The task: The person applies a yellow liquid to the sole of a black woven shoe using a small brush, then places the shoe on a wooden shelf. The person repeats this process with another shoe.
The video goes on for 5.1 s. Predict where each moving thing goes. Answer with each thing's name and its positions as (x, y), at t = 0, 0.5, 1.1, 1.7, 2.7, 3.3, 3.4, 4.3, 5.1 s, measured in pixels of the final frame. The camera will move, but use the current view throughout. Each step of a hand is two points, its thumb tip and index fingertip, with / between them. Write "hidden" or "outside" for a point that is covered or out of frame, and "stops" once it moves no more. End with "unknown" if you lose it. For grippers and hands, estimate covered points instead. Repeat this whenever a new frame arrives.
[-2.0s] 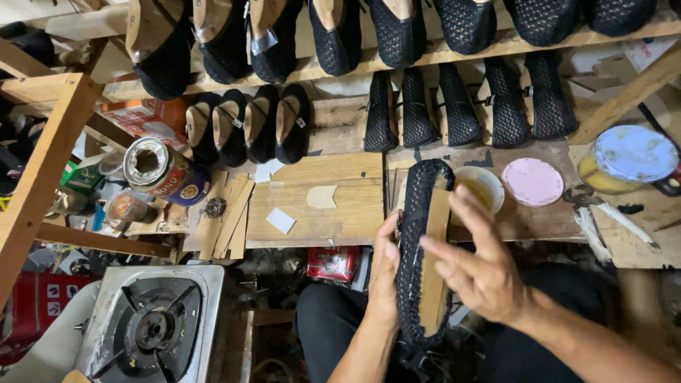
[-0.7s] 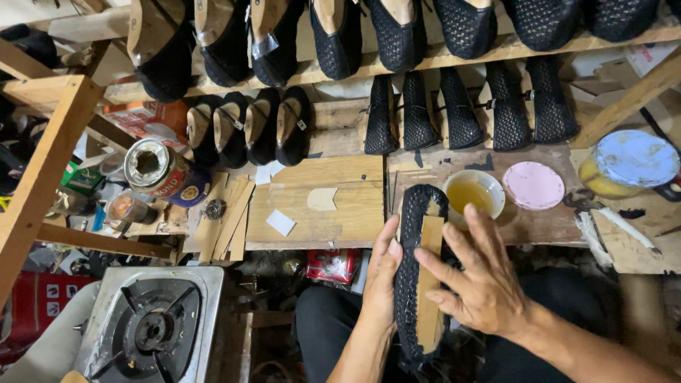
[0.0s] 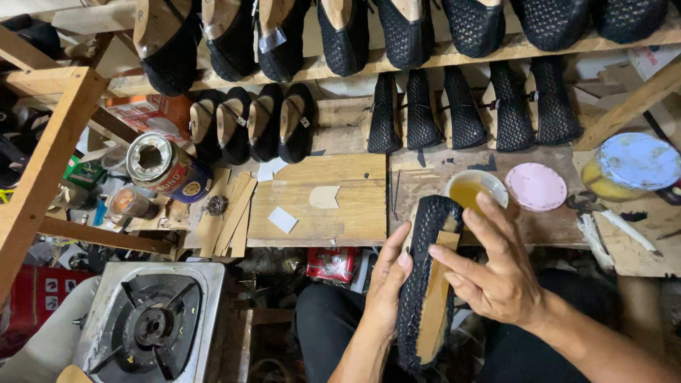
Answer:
black woven shoe with tan sole: (429, 283) (408, 288) (421, 297) (424, 298) (405, 297) (417, 296) (416, 297) (392, 270) (405, 257)
left hand: (406, 256)/(410, 226) (380, 253)/(394, 231) (397, 263)/(411, 238) (407, 269)/(414, 239) (377, 264)/(397, 238) (394, 266)/(408, 238) (393, 266)/(407, 239) (307, 267)/(374, 237) (379, 273)/(389, 234)
right hand: (448, 272)/(433, 252) (459, 230)/(471, 193) (449, 286)/(439, 242) (450, 265)/(439, 244) (478, 221)/(490, 214) (449, 269)/(430, 239) (449, 266)/(431, 239) (464, 288)/(460, 210) (464, 217)/(473, 195)

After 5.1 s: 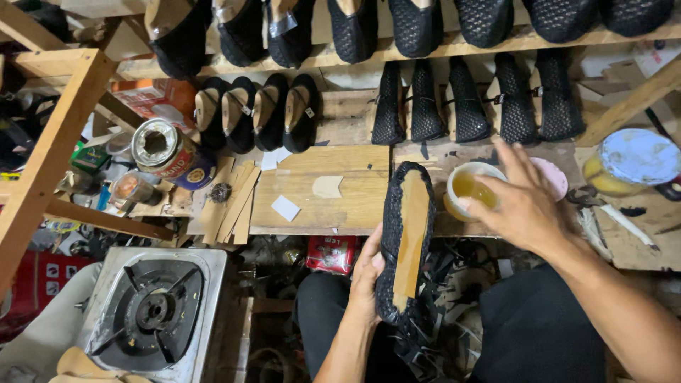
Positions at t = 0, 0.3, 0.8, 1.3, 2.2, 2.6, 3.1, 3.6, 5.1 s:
black woven shoe with tan sole: (406, 243) (410, 232) (425, 224) (418, 225) (424, 223) (426, 222) (413, 226) (422, 222) (426, 228)
left hand: (381, 256)/(392, 221) (388, 247)/(392, 213) (401, 242)/(400, 205) (399, 239)/(395, 204) (404, 235)/(401, 203) (407, 232)/(405, 202) (388, 232)/(395, 209) (399, 227)/(404, 205) (406, 244)/(397, 206)
right hand: (466, 206)/(475, 185) (478, 197)/(483, 200) (434, 280)/(421, 237) (437, 281)/(424, 255) (431, 298)/(418, 269) (433, 299)/(417, 273) (472, 224)/(481, 212) (443, 294)/(428, 264) (444, 322)/(426, 292)

